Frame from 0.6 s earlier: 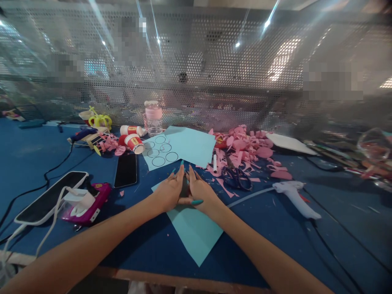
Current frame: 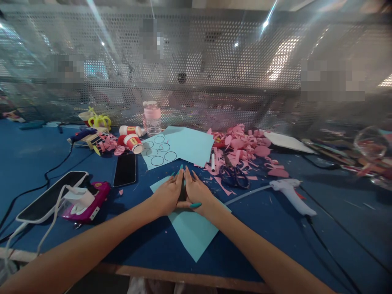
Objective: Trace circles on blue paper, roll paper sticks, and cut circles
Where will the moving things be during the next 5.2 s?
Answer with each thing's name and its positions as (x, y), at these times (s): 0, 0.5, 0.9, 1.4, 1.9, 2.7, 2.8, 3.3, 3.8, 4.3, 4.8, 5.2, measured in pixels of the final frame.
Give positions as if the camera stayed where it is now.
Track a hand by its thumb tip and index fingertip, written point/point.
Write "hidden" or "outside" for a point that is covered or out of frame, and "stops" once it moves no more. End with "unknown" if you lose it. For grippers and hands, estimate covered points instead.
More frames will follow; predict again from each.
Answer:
white hot glue gun: (290, 192) (290, 192) (290, 192) (290, 192) (290, 192) (290, 192) (290, 192) (290, 192) (290, 192) (290, 192) (293, 186) (282, 177)
left hand: (194, 207)/(185, 167) (194, 209)/(182, 170) (192, 214)/(183, 175) (192, 212)/(182, 175) (193, 216)/(184, 179) (178, 173)/(180, 154) (182, 178)/(188, 164) (181, 174)/(180, 168) (184, 207)/(180, 180) stops
right hand: (187, 193)/(184, 168) (188, 190)/(185, 168) (186, 193)/(183, 171) (186, 193)/(184, 171) (187, 193)/(184, 174) (189, 193)/(185, 175) (189, 192)/(185, 174) (188, 192)/(186, 170) (190, 196)/(185, 173) (205, 181)/(205, 164) (276, 185)/(295, 187) (270, 178)/(264, 186)

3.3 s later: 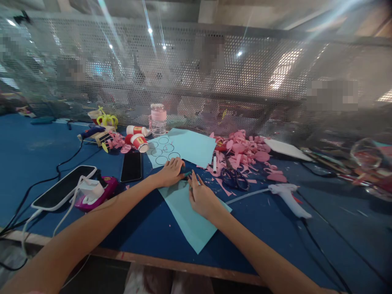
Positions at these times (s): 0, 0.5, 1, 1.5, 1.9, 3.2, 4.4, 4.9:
white hot glue gun: (287, 195) (287, 195) (287, 195) (289, 190) (280, 179) (203, 194) (219, 196) (213, 198)
left hand: (185, 173)/(183, 168) (187, 204)/(183, 179) (188, 203)/(185, 179) (188, 203)/(184, 179) (188, 203)/(185, 179) (187, 204)/(183, 173) unknown
right hand: (191, 190)/(190, 169) (193, 194)/(188, 172) (207, 180)/(208, 165) (274, 188)/(292, 191) (268, 180)/(262, 187) (203, 198)/(203, 193) (220, 198)/(220, 196) (213, 200)/(212, 196)

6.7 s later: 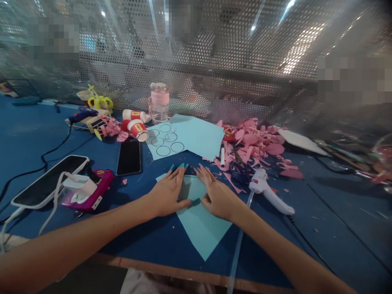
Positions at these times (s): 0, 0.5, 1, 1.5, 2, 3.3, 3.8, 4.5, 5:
blue paper sheet with rolled edge: (201, 215) (201, 216) (201, 216) (201, 216) (202, 217) (201, 209) (201, 207) stops
white hot glue gun: (264, 187) (264, 187) (264, 187) (264, 187) (264, 187) (241, 172) (194, 169) (191, 174) (184, 173)
left hand: (192, 202)/(187, 169) (190, 202)/(188, 171) (188, 202)/(187, 171) (192, 205)/(194, 167) (201, 209)/(208, 175) (213, 208)/(219, 179) (213, 208)/(217, 185) (213, 207)/(215, 185) unknown
right hand: (207, 196)/(199, 163) (206, 197)/(200, 164) (206, 198)/(199, 165) (205, 198)/(199, 166) (203, 198)/(194, 173) (234, 184)/(230, 172) (196, 176)/(201, 186) (190, 182)/(196, 191) unknown

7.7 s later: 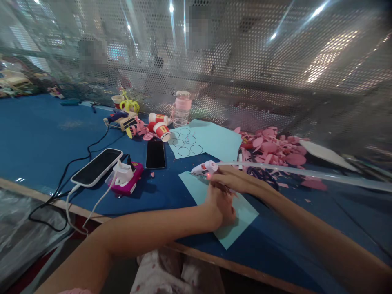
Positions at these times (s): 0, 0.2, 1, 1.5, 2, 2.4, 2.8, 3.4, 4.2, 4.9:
white hot glue gun: (207, 169) (209, 169) (268, 180) (283, 192) (283, 192) (283, 192) (283, 192) (283, 192) (283, 192) (291, 192)
left hand: (234, 206)/(229, 188) (232, 207)/(229, 188) (232, 207)/(236, 178) (229, 205)/(230, 171) (209, 183)/(211, 152) (203, 192)/(211, 161) (204, 195)/(211, 164) (205, 202)/(206, 169) (210, 203)/(210, 171) (214, 202)/(212, 169)
right hand: (209, 179)/(200, 177) (210, 177)/(203, 179) (269, 189)/(270, 183) (254, 191)/(244, 170) (229, 193)/(223, 167) (227, 194)/(221, 168) (228, 195)/(221, 170) (227, 197)/(220, 170) (225, 197)/(220, 171) (291, 205)/(293, 196)

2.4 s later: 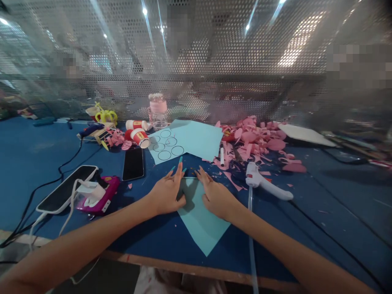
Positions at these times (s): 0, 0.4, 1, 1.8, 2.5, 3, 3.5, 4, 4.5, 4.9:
white hot glue gun: (261, 180) (261, 180) (261, 180) (261, 180) (268, 179) (298, 191) (301, 194) stops
red utility knife: (228, 137) (228, 137) (228, 137) (228, 137) (228, 137) (228, 137) (228, 137) (228, 137) (221, 140) (234, 129)
plain blue paper sheet: (202, 140) (202, 140) (202, 140) (202, 140) (202, 140) (202, 140) (201, 137) (197, 121) (202, 129) (201, 134)
left hand: (182, 195)/(183, 162) (182, 199)/(184, 165) (185, 205)/(182, 171) (189, 206)/(186, 172) (192, 204)/(187, 170) (192, 192)/(188, 167) (198, 165)/(204, 158) (194, 137)/(202, 120) (191, 143)/(202, 131) (205, 224)/(222, 198)
right hand: (206, 192)/(198, 166) (207, 194)/(199, 168) (206, 196)/(197, 169) (204, 196)/(197, 170) (271, 192)/(272, 183) (288, 189)/(303, 186) (218, 144)/(216, 146) (236, 135)/(232, 128) (226, 140)/(226, 130) (241, 128)/(244, 126)

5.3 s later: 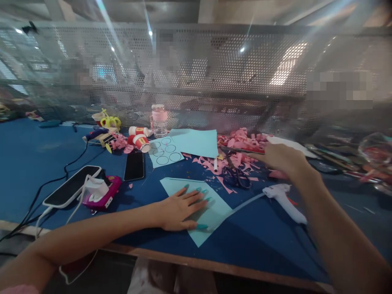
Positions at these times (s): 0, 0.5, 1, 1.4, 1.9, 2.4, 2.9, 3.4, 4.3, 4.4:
red utility knife: (254, 151) (194, 178) (196, 168) (194, 172) (195, 171) (195, 172) (196, 171) (198, 171) (187, 177) (185, 176)
left hand: (199, 228)/(208, 203) (196, 224)/(208, 206) (193, 205)/(186, 179) (192, 205)/(181, 178) (192, 205)/(178, 177) (193, 205)/(179, 176) (192, 205)/(178, 175) (192, 205)/(177, 175) (172, 189)/(166, 166) (172, 189)/(165, 165)
right hand: (247, 154)/(263, 158) (203, 182)/(192, 173) (195, 174)/(205, 169) (195, 176)/(204, 172) (196, 176)/(203, 173) (197, 177)/(204, 173) (204, 178)/(207, 174) (204, 178)/(208, 174) (192, 183)/(186, 174) (191, 182)/(185, 173)

